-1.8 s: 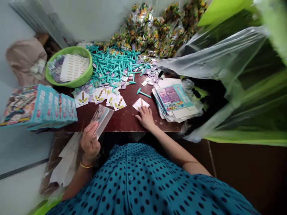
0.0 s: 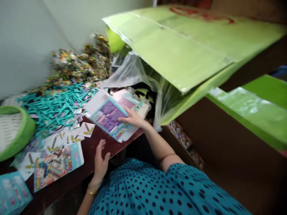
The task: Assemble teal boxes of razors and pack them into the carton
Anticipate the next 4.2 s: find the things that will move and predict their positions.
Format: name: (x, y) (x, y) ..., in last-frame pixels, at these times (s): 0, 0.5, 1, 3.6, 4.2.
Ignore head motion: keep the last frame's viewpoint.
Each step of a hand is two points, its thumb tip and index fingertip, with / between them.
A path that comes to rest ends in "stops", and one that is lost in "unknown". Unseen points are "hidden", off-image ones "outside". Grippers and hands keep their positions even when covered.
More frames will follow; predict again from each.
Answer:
teal printed box: (108, 115) (129, 106) stops
clear plastic carton liner: (130, 73) (124, 74) (120, 64) hidden (126, 69)
left hand: (107, 151)/(102, 140) (113, 148)/(111, 141) (112, 149)/(112, 143) (111, 146)/(111, 142) (111, 144)/(109, 140)
right hand: (118, 118)/(117, 106) (119, 81)/(119, 89) (125, 78)/(124, 77) unknown

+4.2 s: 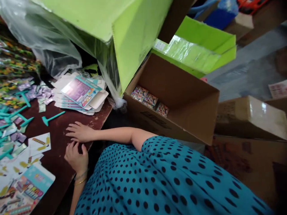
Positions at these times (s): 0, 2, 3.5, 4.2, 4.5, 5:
teal printed box: (27, 191) hidden outside outside outside outside
white card with pickaxe picture: (39, 143) (39, 143) (39, 143) (61, 155) (71, 153) (72, 154)
right hand: (75, 139)/(67, 135) (74, 94)/(73, 91) (73, 162)/(65, 157) (73, 160)/(63, 156) (82, 157)/(75, 153) (82, 157)/(75, 153)

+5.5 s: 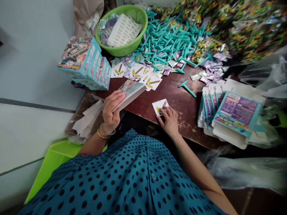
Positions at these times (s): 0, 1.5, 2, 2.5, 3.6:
teal printed box: (130, 94) (126, 85) stops
white card with pickaxe picture: (161, 107) (162, 92) (162, 95) stops
small bag of colorful pieces: hidden hidden hidden (160, 77) (160, 109)
teal plastic razor: hidden (178, 67) (152, 89) hidden hidden
left hand: (119, 107)/(126, 96) (161, 106)/(164, 98) (163, 75)/(162, 76) (164, 72)/(165, 75) (166, 110)/(167, 106)
right hand: (158, 116)/(160, 109) (190, 62)/(187, 59) (177, 62)/(178, 64) (169, 70)/(172, 75) outside

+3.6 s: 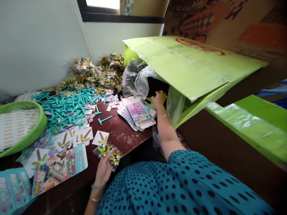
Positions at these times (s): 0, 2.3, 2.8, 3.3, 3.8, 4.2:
teal printed box: (61, 169) (73, 171) (75, 158) (69, 171) (89, 128) (82, 117)
left hand: (112, 150)/(111, 144) (89, 172)/(89, 159) (63, 177)/(69, 163) outside/(50, 187) (68, 117)/(77, 117) (58, 101)/(71, 105)

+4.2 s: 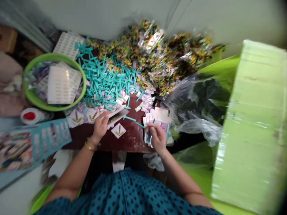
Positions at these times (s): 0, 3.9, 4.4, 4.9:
teal printed box: (117, 116) hidden hidden (120, 158)
right hand: (150, 128)/(145, 124) (141, 170)/(141, 171) unknown

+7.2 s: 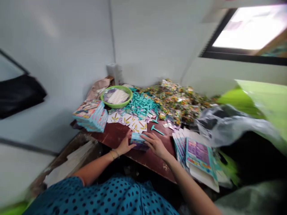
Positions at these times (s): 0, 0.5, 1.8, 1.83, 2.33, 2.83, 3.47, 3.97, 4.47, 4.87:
teal printed box: (140, 141) (87, 98) (90, 103) stops
teal printed box: (200, 156) (200, 156) (131, 140) (131, 140) (129, 156) (129, 161) (132, 165) (129, 130) (126, 134) (124, 139)
white card with pickaxe picture: (142, 126) (142, 126) (142, 126) (142, 126) (142, 126) (142, 126) (142, 126) (142, 126) (149, 137) (158, 167)
left hand: (137, 146)/(137, 138) (90, 115)/(87, 106) (134, 137)/(131, 130) (134, 136)/(130, 129) (128, 139)/(127, 134) (127, 147)/(129, 145) (126, 148)/(127, 149) unknown
right hand: (146, 142)/(140, 136) (161, 150)/(159, 145) (143, 146)/(143, 141) (144, 146)/(141, 143) (145, 145)/(142, 141) (133, 143)/(131, 140) (137, 153)/(133, 150) (132, 142)/(134, 131) (148, 145)/(149, 138) (161, 167)/(157, 164)

